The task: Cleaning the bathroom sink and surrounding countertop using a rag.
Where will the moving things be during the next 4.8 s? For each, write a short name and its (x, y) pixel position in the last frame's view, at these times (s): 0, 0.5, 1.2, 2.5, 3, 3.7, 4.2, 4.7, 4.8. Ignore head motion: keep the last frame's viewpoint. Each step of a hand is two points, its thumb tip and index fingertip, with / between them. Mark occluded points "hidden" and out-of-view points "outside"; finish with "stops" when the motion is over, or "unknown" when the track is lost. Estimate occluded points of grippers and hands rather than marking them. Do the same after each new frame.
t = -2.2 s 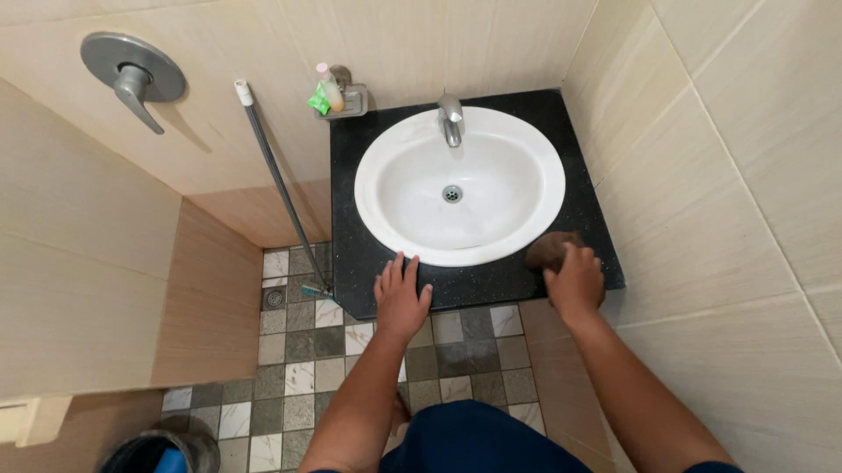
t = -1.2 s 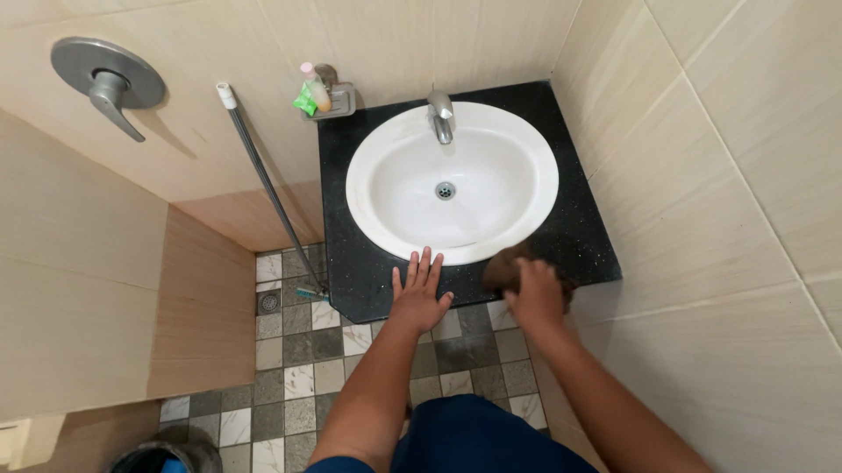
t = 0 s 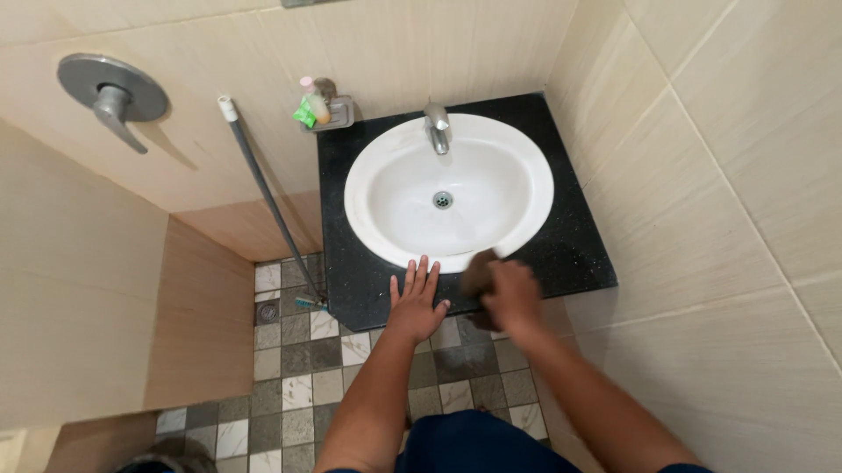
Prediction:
brown rag: (482, 277) (558, 252) (574, 249) (550, 246) (514, 258) (537, 241) (423, 277) (496, 263) (438, 272)
left hand: (448, 302)/(438, 265) (447, 300)/(436, 264) (448, 303)/(437, 266) (447, 298)/(434, 261) (443, 296)/(428, 261) (430, 296)/(422, 266) (385, 306)/(382, 278) (355, 305)/(354, 283) (352, 306)/(352, 284)
right hand: (486, 297)/(490, 266) (554, 267)/(575, 245) (572, 266)/(593, 246) (547, 263)/(568, 241) (517, 279)/(527, 251) (530, 262)/(549, 236) (426, 301)/(436, 266) (488, 284)/(504, 256) (440, 294)/(448, 263)

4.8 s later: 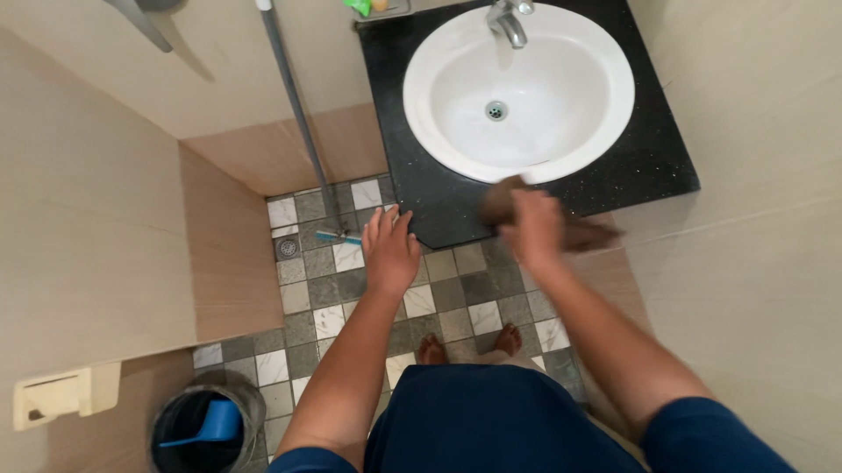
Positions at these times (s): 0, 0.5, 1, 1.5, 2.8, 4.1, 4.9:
brown rag: (504, 205) (504, 205) (582, 204) (561, 192) (435, 203) (611, 173) (551, 195)
left hand: (413, 241)/(411, 218) (418, 245)/(420, 223) (452, 234)/(457, 215) (474, 220)/(477, 199) (394, 240)/(394, 221) (469, 203)/(469, 182) (422, 220)/(421, 198)
right hand: (505, 229)/(516, 195) (507, 230)/(521, 196) (573, 230)/(598, 201) (562, 213)/(582, 182) (442, 220)/(441, 185) (620, 145)/(637, 121) (488, 204)/(490, 171)

